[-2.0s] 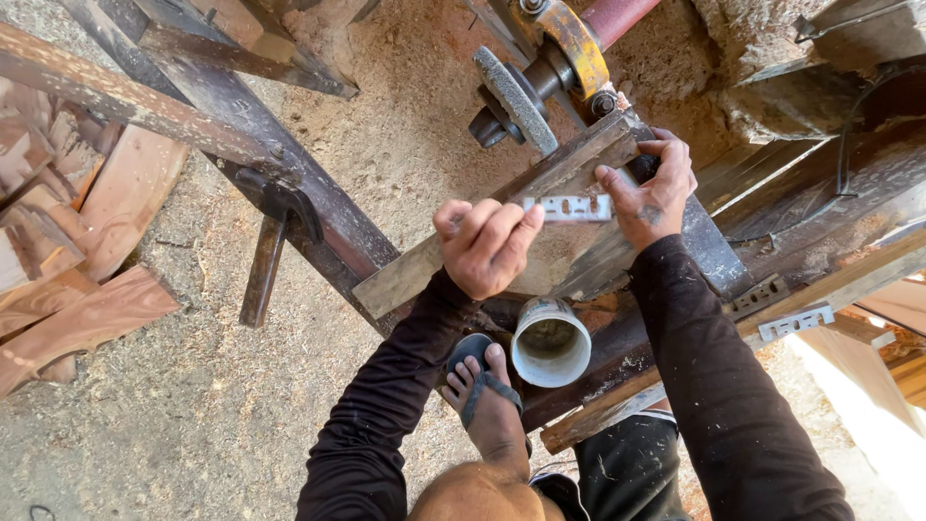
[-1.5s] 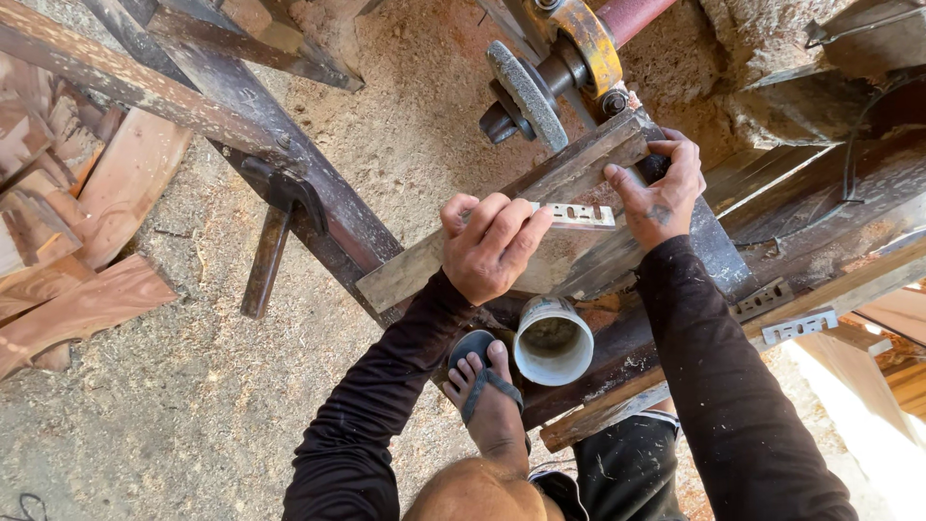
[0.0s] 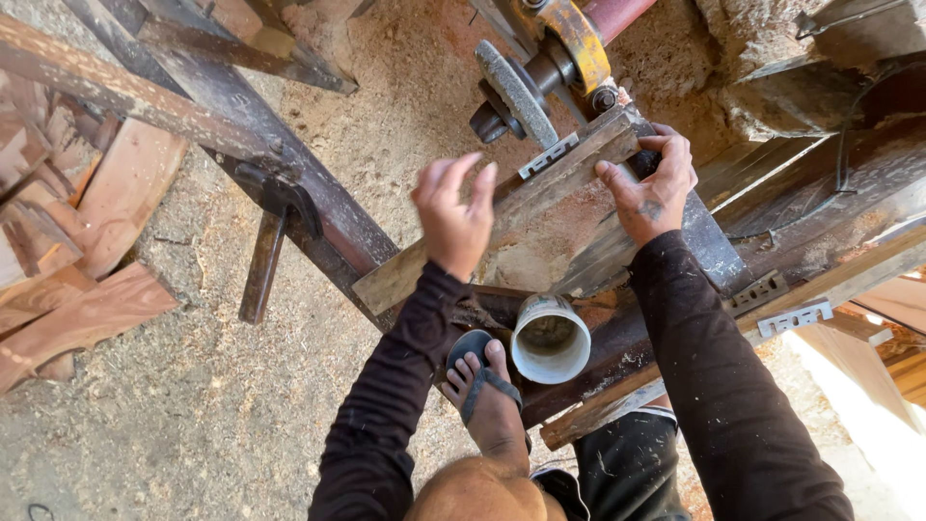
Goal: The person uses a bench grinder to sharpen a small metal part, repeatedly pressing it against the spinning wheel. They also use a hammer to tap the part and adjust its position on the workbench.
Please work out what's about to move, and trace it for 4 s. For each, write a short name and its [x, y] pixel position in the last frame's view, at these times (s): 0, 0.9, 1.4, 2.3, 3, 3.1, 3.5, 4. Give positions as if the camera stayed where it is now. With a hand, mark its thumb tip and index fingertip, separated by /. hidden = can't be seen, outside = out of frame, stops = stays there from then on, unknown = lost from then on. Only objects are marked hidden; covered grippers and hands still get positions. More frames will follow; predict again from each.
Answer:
claw hammer with wooden handle: [271, 236] [271, 236] [271, 236] [575, 222] [588, 209] [592, 216] [593, 211] [292, 230]
left hand: [492, 166]/[480, 161] [415, 298]/[386, 254] [401, 282]/[350, 249] [537, 281]/[530, 238] [549, 255]/[562, 218] [553, 263]/[561, 230] [556, 259]/[570, 222] [328, 259]/[318, 265]
right hand: [597, 166]/[644, 144] [597, 165]/[645, 148] [597, 166]/[645, 147] [605, 169]/[638, 146] [607, 159]/[643, 144] [613, 164]/[645, 143] [602, 166]/[641, 143] [600, 145]/[642, 124]

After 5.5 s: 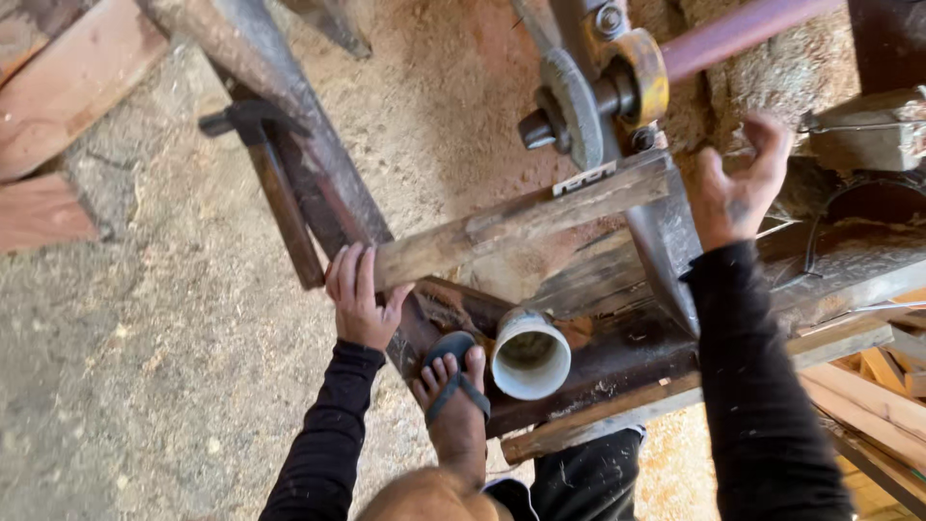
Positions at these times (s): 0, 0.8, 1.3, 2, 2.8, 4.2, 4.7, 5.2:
slotted metal planer blade: [583, 179] [583, 179] [583, 179] [583, 179] [583, 179] [596, 258] [601, 299] [591, 296]
right hand: [709, 154]/[739, 119] [712, 66]/[708, 34] [703, 59]/[691, 35] [707, 65]/[690, 12] [710, 63]/[689, 25] [556, 291]/[638, 232] [569, 345]/[637, 268] [557, 332]/[632, 267]

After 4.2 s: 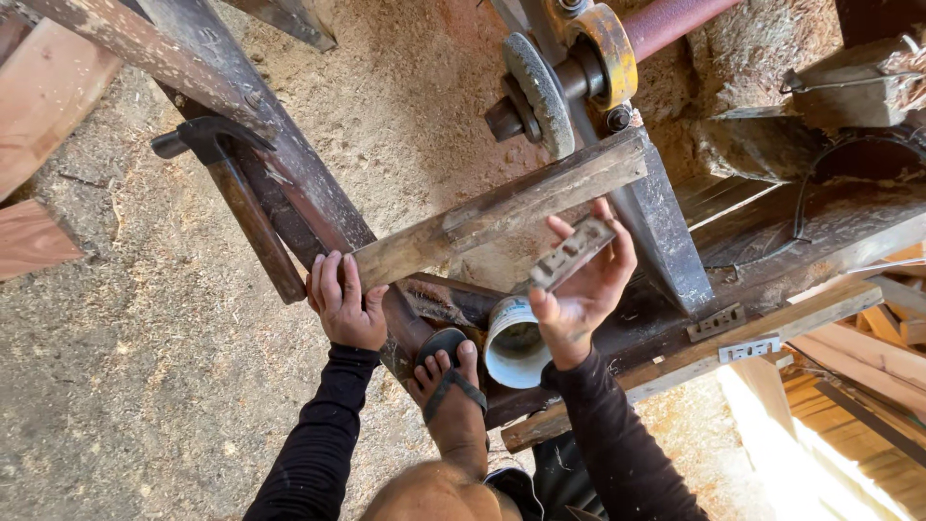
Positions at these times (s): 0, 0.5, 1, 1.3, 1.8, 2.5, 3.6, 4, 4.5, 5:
slotted metal planer blade: [572, 253] [580, 295] [569, 294] [565, 275] [570, 177] [564, 170] [566, 171] [542, 186] [527, 195] [508, 201]
wooden guide stick: [498, 211] [498, 212] [499, 210] [498, 212] [497, 212] [489, 215] [494, 216] [488, 223] [462, 236] [448, 239]
right hand: [533, 291]/[614, 223] [549, 346]/[616, 259] [536, 334]/[610, 259] [528, 294]/[610, 246] [536, 189]/[602, 155] [534, 182]/[598, 146] [530, 182]/[598, 146] [508, 193]/[576, 159] [496, 206]/[562, 177] [480, 214]/[540, 185]

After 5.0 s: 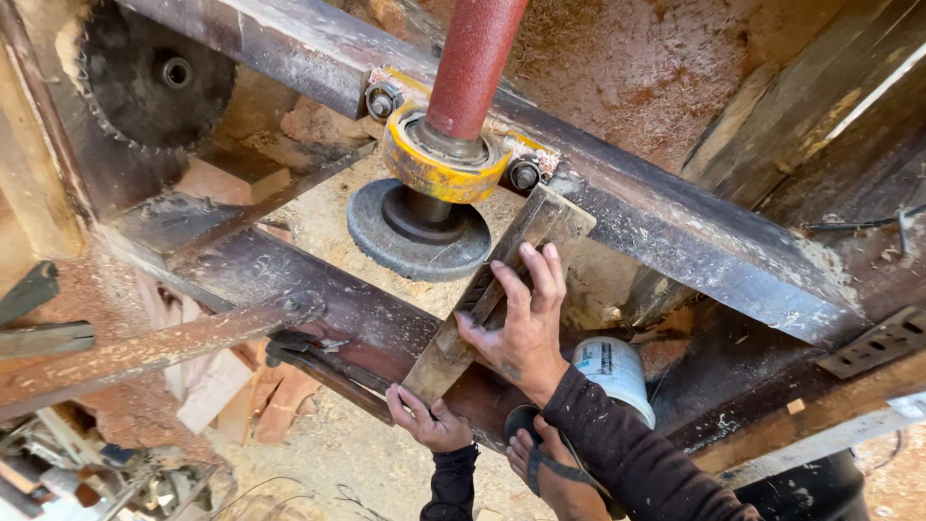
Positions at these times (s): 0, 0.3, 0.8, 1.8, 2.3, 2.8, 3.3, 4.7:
slotted metal planer blade: [479, 294] [477, 291] [476, 292] [477, 291] [475, 291] [486, 276] [491, 265] [507, 239]
wooden guide stick: [489, 307] [485, 304] [482, 307] [486, 305] [486, 305] [523, 282] [528, 282] [526, 270]
right hand: [466, 312]/[498, 265] [465, 313]/[492, 269] [462, 318]/[489, 271] [463, 316]/[490, 269] [464, 313]/[494, 268] [472, 297]/[508, 248] [481, 283]/[518, 239] [501, 274]/[536, 211]

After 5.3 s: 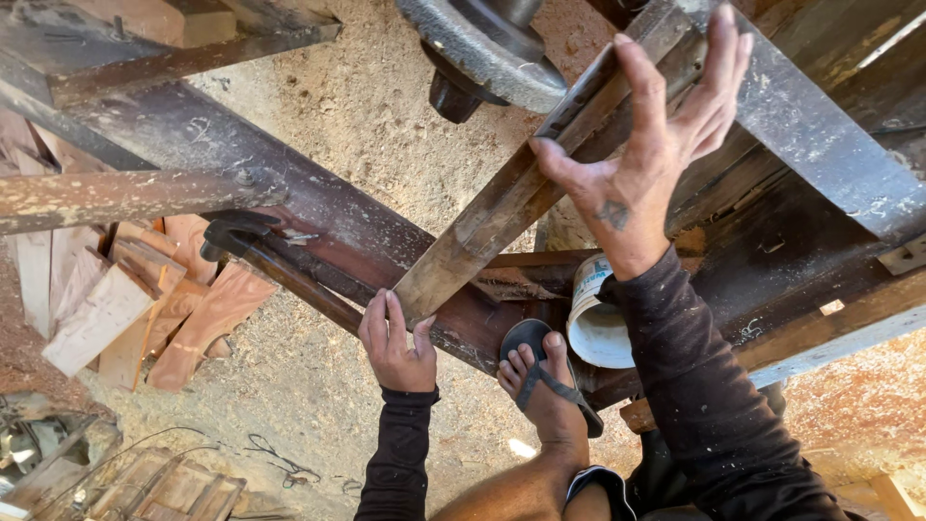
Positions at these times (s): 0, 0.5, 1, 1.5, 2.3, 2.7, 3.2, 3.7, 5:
claw hammer with wooden handle: [276, 268] [276, 268] [276, 268] [276, 268] [393, 395] [404, 390] [389, 378] [703, 342] [874, 444]
wooden guide stick: [543, 174] [542, 180] [546, 172] [541, 175] [533, 158] [526, 177] [515, 213] [512, 239] [512, 239]
left hand: [426, 319]/[392, 291] [428, 318]/[391, 289] [429, 316]/[394, 289] [417, 308]/[381, 283] [405, 403]/[406, 395] [410, 386]/[401, 379] [417, 387]/[422, 386] [519, 323]/[512, 307] [879, 276]/outside
right hand: [546, 142]/[616, 49] [546, 148]/[611, 63] [525, 187]/[627, 97] [445, 287]/[413, 240] [427, 264]/[412, 234] [417, 278]/[399, 251] [434, 305]/[393, 262] [636, 409]/[652, 382] [804, 443]/[814, 454]

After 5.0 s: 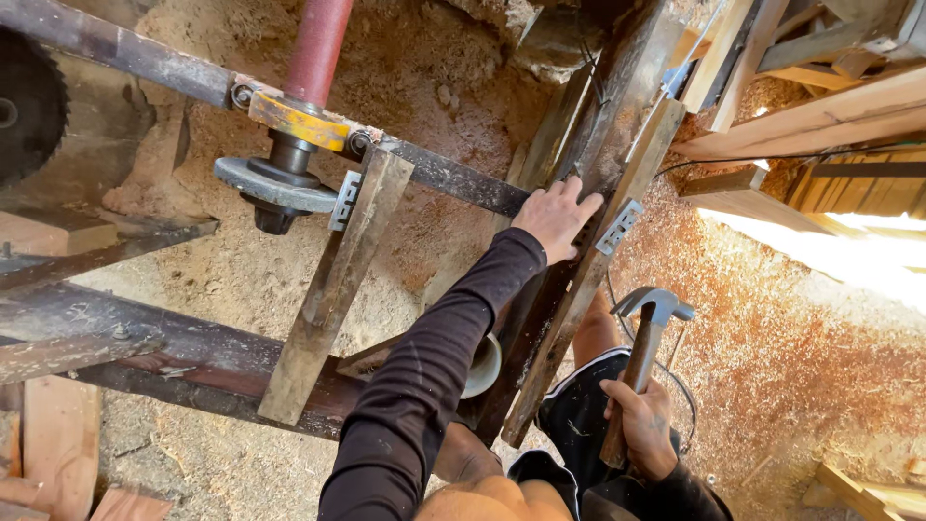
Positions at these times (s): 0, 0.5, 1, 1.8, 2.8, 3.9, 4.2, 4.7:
slotted metal planer blade: [344, 201] [344, 201] [344, 201] [347, 212] [518, 213] stops
slotted metal planer blade: [619, 226] [618, 224] [560, 284] stops
claw hammer with wooden handle: [639, 362] [635, 358] [686, 347] [690, 323] [781, 177] outside outside hidden
left hand: [571, 251]/[595, 193] [608, 238]/[602, 231] [550, 296]/[534, 292] [358, 232]/[357, 240] [507, 212]/[534, 177] [747, 164]/[734, 162] [775, 143]/[753, 155] outside
right hand: [605, 382]/[617, 389] [602, 382]/[613, 391] [640, 352]/[640, 362] [651, 328]/[659, 336] [740, 193]/[743, 202] outside outside outside

